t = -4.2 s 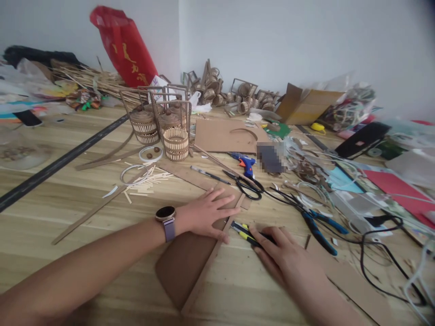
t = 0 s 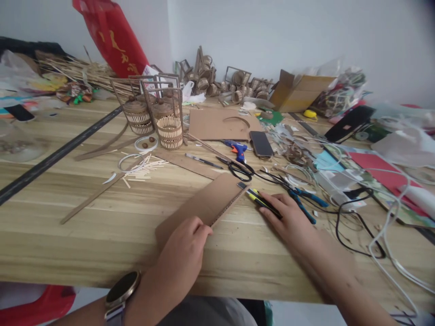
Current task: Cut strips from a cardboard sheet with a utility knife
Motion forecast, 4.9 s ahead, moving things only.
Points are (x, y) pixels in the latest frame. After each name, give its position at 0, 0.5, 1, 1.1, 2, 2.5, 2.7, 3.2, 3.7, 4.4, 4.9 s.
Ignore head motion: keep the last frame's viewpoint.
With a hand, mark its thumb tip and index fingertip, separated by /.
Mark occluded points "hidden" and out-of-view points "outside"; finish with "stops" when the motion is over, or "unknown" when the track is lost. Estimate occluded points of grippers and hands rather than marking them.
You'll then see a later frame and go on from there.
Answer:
black and yellow utility knife: (261, 201) (248, 211) (249, 211) (248, 210) (247, 211) (246, 226) (244, 226) (242, 232) (233, 245) (222, 262) (216, 286)
brown cardboard sheet with a rounded corner: (202, 208) (205, 205) (219, 192) (219, 192) (202, 223) (201, 223) (201, 222) (201, 222) (200, 222) (200, 221) (203, 219)
left hand: (196, 238)/(209, 239) (237, 244)/(244, 246) (246, 223)/(237, 221) (264, 247)/(269, 224) (213, 241)/(236, 200) (213, 240)/(237, 204) (213, 240)/(236, 205) unknown
right hand: (262, 206)/(258, 193) (253, 217)/(245, 203) (254, 217)/(244, 204) (253, 218)/(244, 206) (253, 222)/(244, 209) (255, 243)/(246, 227) (250, 241)/(243, 225) (248, 244)/(240, 228) (244, 263)/(232, 242) (240, 284)/(226, 262) (237, 301)/(219, 279)

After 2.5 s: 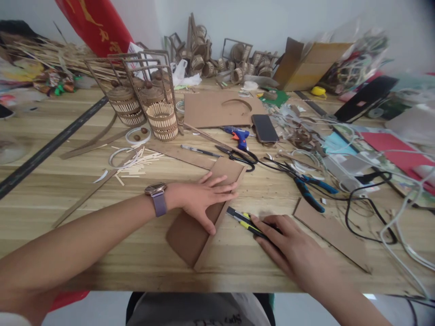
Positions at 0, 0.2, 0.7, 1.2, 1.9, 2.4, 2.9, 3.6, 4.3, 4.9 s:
black and yellow utility knife: (250, 224) (248, 223) (245, 230) (236, 244) (226, 262) (222, 286) (253, 259) (295, 223) stops
brown cardboard sheet with a rounded corner: (202, 218) (202, 217) (201, 217) (201, 217) (201, 216) (203, 214) (211, 202) (194, 188) (200, 185) (184, 179)
narrow corrugated cardboard strip: hidden hidden hidden hidden hidden hidden (216, 224) (218, 219) (249, 169) (231, 157)
right hand: (259, 237)/(250, 220) (255, 235)/(246, 217) (252, 238)/(243, 221) (248, 257)/(235, 236) (245, 279)/(230, 256) (241, 295)/(222, 274) unknown

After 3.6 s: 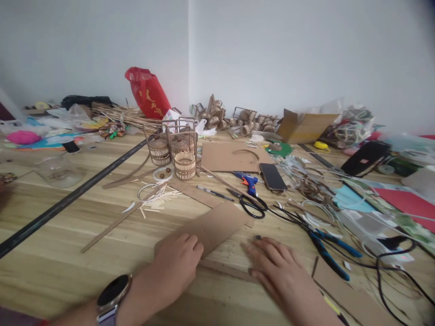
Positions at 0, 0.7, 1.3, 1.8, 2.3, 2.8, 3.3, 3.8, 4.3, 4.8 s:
brown cardboard sheet with a rounded corner: (207, 229) (212, 226) (200, 217) stops
narrow corrugated cardboard strip: (228, 270) (259, 217) (241, 204) (243, 211) (256, 215) (259, 214) (218, 200) (211, 206) stops
left hand: (186, 263)/(195, 265) (203, 255)/(203, 223) (240, 239)/(236, 255) (237, 239)/(237, 256) (243, 255)/(234, 266) (236, 267)/(232, 266) (228, 227)/(226, 236) (228, 227)/(223, 230) stops
right hand: (253, 265)/(247, 245) (284, 250)/(278, 245) (243, 220)/(233, 222) (237, 222)/(235, 230) (253, 213)/(249, 214) (252, 216)/(250, 221) (234, 237)/(231, 240) (232, 242)/(227, 242) (232, 239)/(228, 244) (232, 238)/(229, 247)

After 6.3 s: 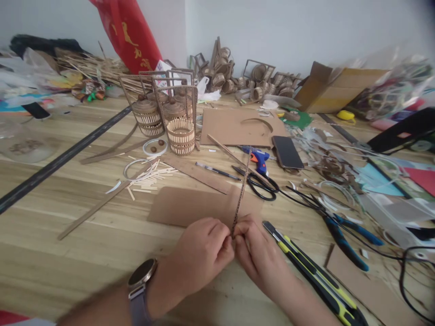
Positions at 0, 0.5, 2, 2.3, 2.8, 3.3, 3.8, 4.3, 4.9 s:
narrow corrugated cardboard strip: (241, 194) (239, 200) (235, 196) (235, 198) (234, 201) (237, 196) (236, 197) (233, 199) (229, 203)
left hand: (221, 234)/(224, 250) (228, 237)/(232, 250) (233, 233)/(235, 246) (237, 238)/(240, 251) (239, 239)/(235, 251) (231, 238)/(228, 246) (229, 242)/(223, 250) (234, 241)/(230, 249) (233, 245)/(224, 251)
right hand: (239, 233)/(236, 244) (245, 237)/(244, 245) (248, 236)/(241, 239) (252, 238)/(249, 242) (246, 238)/(241, 241) (239, 237)/(234, 240) (240, 238)/(237, 243) (239, 237)/(235, 240) (244, 236)/(241, 243)

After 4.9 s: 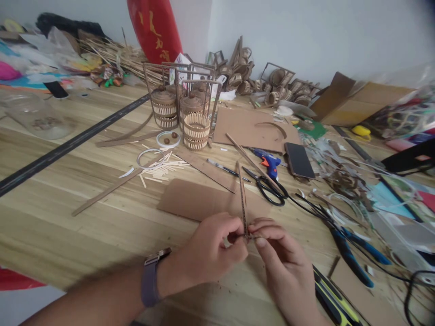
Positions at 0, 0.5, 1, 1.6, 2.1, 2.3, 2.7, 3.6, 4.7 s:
narrow corrugated cardboard strip: (243, 202) (251, 195) (257, 194) (260, 194) (262, 187) (265, 185) (258, 191) (266, 197) (257, 196)
left hand: (244, 242)/(235, 247) (248, 233)/(238, 251) (248, 235)/(246, 255) (238, 234)/(234, 250) (247, 230)/(246, 246) (244, 228)/(242, 247) (243, 234)/(247, 250) (244, 235)/(247, 252) (249, 233)/(249, 252)
right hand: (257, 236)/(255, 242) (253, 240)/(250, 239) (258, 236)/(256, 237) (247, 241)/(244, 244) (251, 237)/(249, 236) (249, 235)/(246, 234) (252, 237)/(253, 236) (257, 238)/(258, 238) (257, 239)/(254, 242)

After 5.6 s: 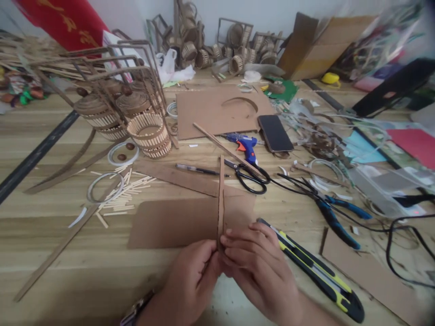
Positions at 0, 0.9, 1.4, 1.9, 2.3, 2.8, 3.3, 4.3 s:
narrow corrugated cardboard strip: (221, 208) (228, 212) (220, 226) (222, 223) (227, 221) (227, 225) (232, 227) (228, 232)
left hand: (223, 252)/(220, 273) (231, 259)/(229, 266) (225, 260)/(227, 279) (228, 262)/(222, 280) (219, 264)/(211, 283) (229, 267)/(237, 277) (228, 259)/(231, 274) (232, 264)/(234, 282)
right hand: (230, 253)/(227, 257) (235, 260)/(232, 269) (234, 256)/(231, 262) (236, 256)/(233, 263) (229, 269)/(227, 280) (239, 263)/(234, 267) (235, 258)/(229, 260) (240, 258)/(237, 266)

